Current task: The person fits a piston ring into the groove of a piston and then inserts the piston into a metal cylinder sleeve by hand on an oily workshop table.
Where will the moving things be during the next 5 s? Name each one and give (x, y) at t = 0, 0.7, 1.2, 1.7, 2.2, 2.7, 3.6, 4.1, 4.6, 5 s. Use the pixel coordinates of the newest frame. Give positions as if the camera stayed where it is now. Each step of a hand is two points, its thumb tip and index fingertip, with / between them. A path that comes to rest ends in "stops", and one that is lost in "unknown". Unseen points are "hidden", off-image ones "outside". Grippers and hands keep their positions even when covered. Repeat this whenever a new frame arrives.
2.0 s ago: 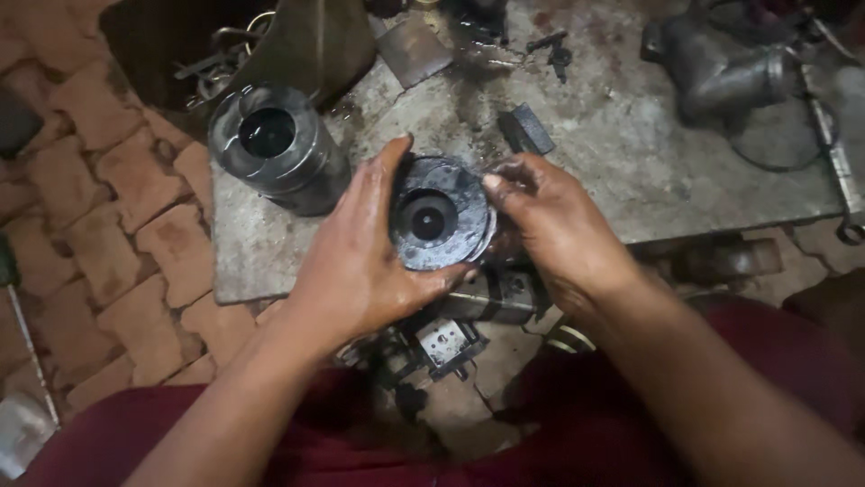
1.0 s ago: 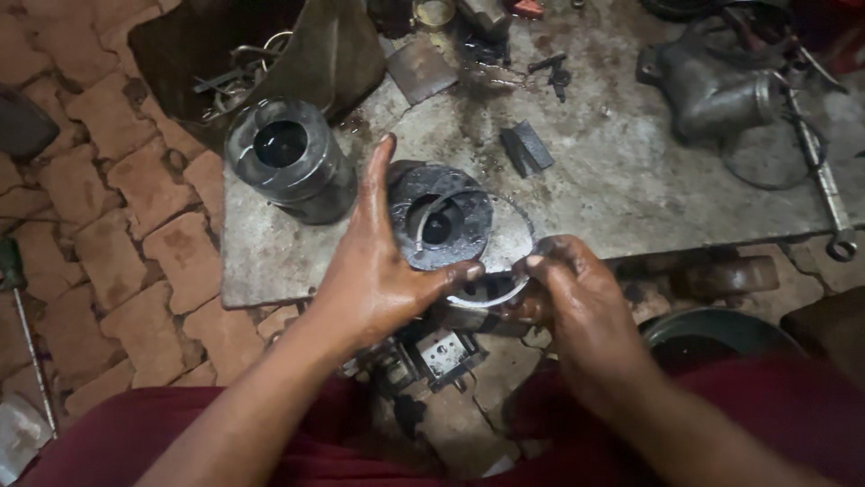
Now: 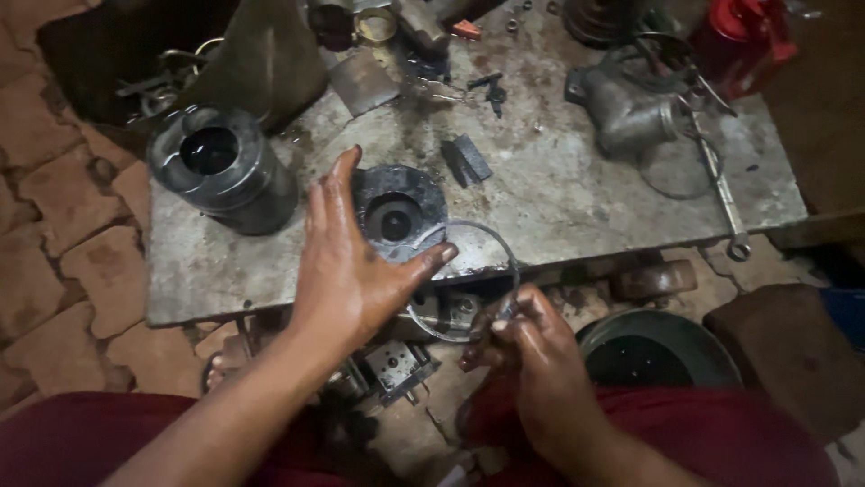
dark oily piston: (397, 214) (396, 219) (395, 218) (405, 218) (405, 221) (416, 222) (414, 223) (429, 213) (425, 213) (417, 214)
thin metal piston ring: (461, 281) (466, 298) (564, 183) (558, 169) stops
left hand: (445, 256)/(348, 147) (437, 265)/(348, 157) (401, 238)/(335, 155) (425, 282)/(348, 151) (400, 284)/(337, 151) (377, 290)/(330, 172) (403, 283)/(324, 156) (357, 278)/(332, 171) (355, 266)/(338, 177) (391, 274)/(354, 165)
right hand: (510, 321)/(497, 321) (526, 325)/(503, 338) (616, 206)/(582, 208) (494, 240)/(497, 201) (413, 295)/(442, 163) (417, 295)/(427, 169) (394, 291)/(463, 161) (407, 275)/(468, 148) (391, 259)/(465, 178) (412, 274)/(457, 156)

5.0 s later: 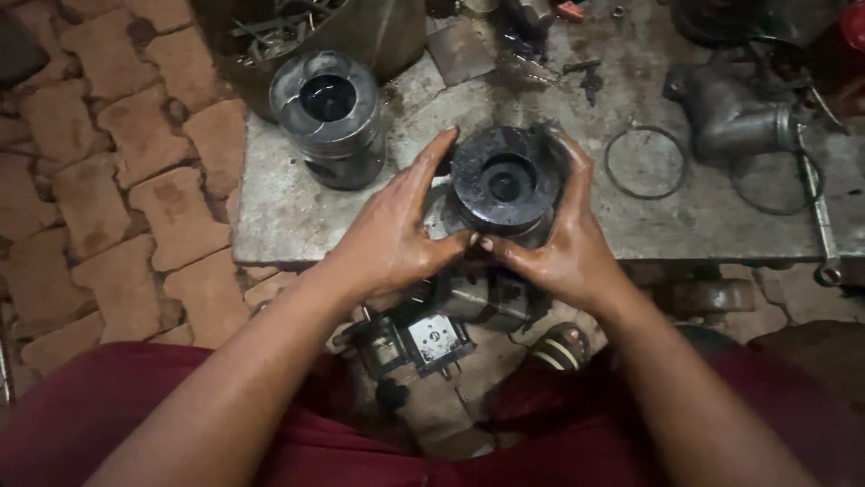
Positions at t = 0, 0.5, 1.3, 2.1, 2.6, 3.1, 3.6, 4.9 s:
thin metal piston ring: hidden hidden (500, 189) (501, 186) (501, 183) (503, 182) (501, 180) (622, 153)
left hand: (465, 241)/(449, 125) (468, 240)/(455, 128) (470, 239)/(460, 130) (467, 232)/(472, 140) (470, 227)/(463, 148) (473, 221)/(461, 156) (486, 239)/(457, 165) (486, 244)/(454, 120)
right hand: (485, 245)/(555, 130) (486, 245)/(550, 134) (486, 243)/(543, 141) (495, 241)/(547, 148) (496, 235)/(554, 141) (490, 238)/(548, 149) (495, 241)/(543, 149) (496, 248)/(540, 151)

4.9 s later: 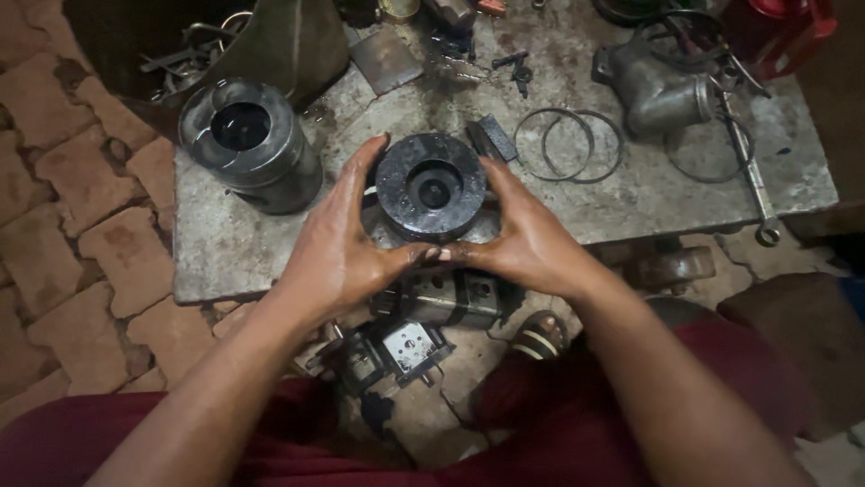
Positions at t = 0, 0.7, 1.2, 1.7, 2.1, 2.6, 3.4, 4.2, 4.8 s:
dark oily piston: (431, 189) (432, 193) (428, 186) (433, 177) (428, 177) (420, 177) (416, 181) (420, 175) (449, 197)
left hand: (430, 255)/(379, 136) (425, 261)/(417, 189) (403, 223)/(396, 158) (398, 178)/(362, 129) (398, 162)/(382, 119) (385, 182)/(376, 153) (387, 193)/(373, 162) (376, 158)/(375, 129) (420, 225)/(419, 152)
right hand: (443, 257)/(475, 154) (456, 250)/(478, 166) (440, 230)/(463, 139) (451, 174)/(469, 122) (469, 187)/(470, 127) (448, 181)/(458, 128) (430, 203)/(444, 130) (437, 198)/(459, 103) (451, 253)/(470, 115)

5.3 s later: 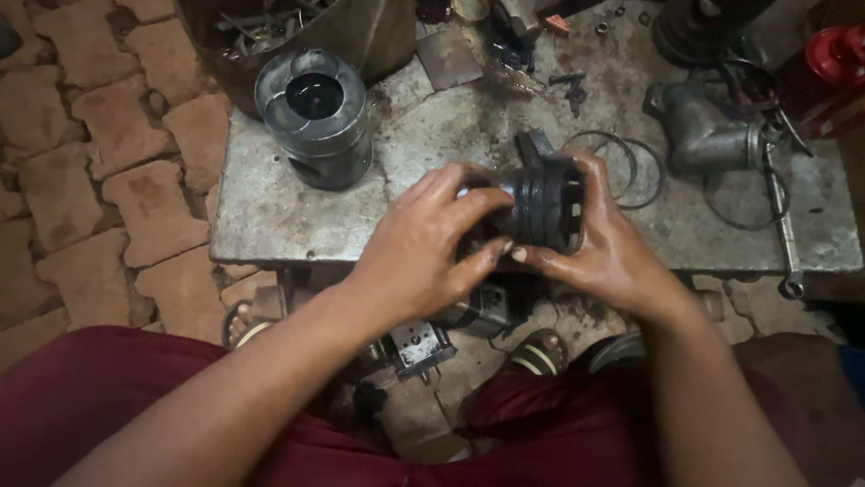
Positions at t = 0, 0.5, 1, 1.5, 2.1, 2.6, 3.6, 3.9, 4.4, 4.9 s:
dark oily piston: (520, 207) (516, 220) (489, 220) (509, 226) (491, 227) (480, 224) (462, 221) (454, 227) (476, 234) (502, 233)
left hand: (498, 248)/(504, 199) (515, 261)/(528, 199) (496, 249)/(464, 171) (484, 264)/(482, 192) (498, 268)/(489, 196) (453, 207)/(454, 170) (457, 276)/(461, 206) (423, 243)/(425, 189) (426, 217)/(439, 172) (430, 209)/(447, 170)
right hand: (518, 261)/(563, 152) (503, 272)/(534, 166) (486, 276)/(522, 160) (500, 283)/(545, 172) (473, 297)/(523, 180) (485, 235)/(511, 179) (475, 270)/(505, 224) (485, 260)/(496, 209) (539, 207)/(547, 192) (552, 193)/(547, 183)

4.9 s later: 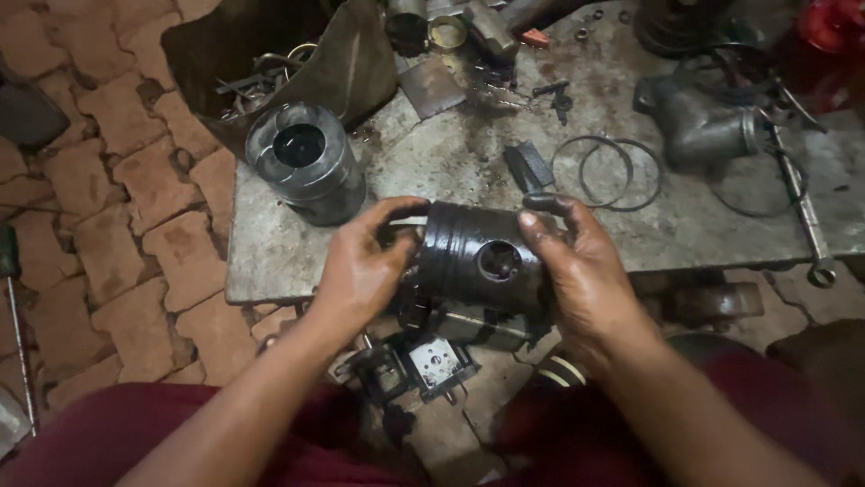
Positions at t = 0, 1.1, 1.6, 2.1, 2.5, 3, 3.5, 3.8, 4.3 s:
dark oily piston: (484, 257) (494, 246) (494, 246) (485, 250) (488, 245) (477, 246) (469, 254) (466, 257) (459, 260)
left hand: (412, 240)/(425, 200) (460, 287)/(444, 213) (448, 270)/(443, 212) (443, 268)/(430, 221) (435, 249)/(425, 207) (426, 256)/(407, 237) (417, 247)/(394, 233) (411, 240)/(393, 224) (411, 244)/(393, 217)
right hand: (526, 214)/(526, 201) (539, 206)/(537, 205) (538, 212)/(555, 203) (520, 237)/(529, 227) (500, 267)/(517, 237) (477, 284)/(497, 250) (461, 305)/(483, 268) (456, 323)/(471, 280) (453, 334)/(462, 294)

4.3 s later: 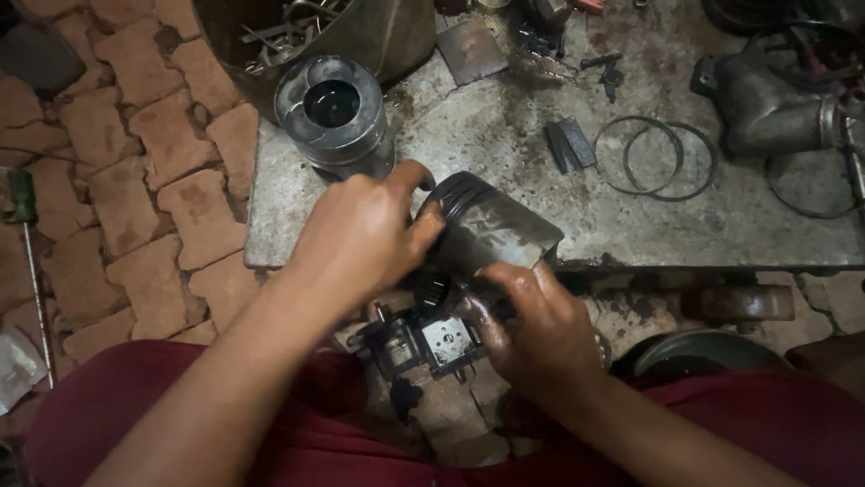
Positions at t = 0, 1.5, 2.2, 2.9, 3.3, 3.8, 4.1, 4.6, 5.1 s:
dark oily piston: (489, 234) (471, 260) (520, 217) (526, 216) (508, 217) (520, 213) (524, 206) (518, 201) (518, 198)
left hand: (439, 214)/(421, 182) (410, 222)/(409, 208) (452, 230)/(459, 186) (462, 227)/(444, 196) (432, 204)/(442, 174) (455, 195)/(447, 172) (441, 196)/(465, 186) (452, 226)/(444, 157) (485, 250)/(451, 142)
right hand: (476, 312)/(489, 271) (465, 359)/(441, 324) (537, 236)/(555, 204) (530, 237)/(554, 207) (518, 255)/(529, 224) (530, 223)/(546, 196) (546, 224)/(575, 196) (548, 237)/(566, 206) (549, 231)/(568, 198)

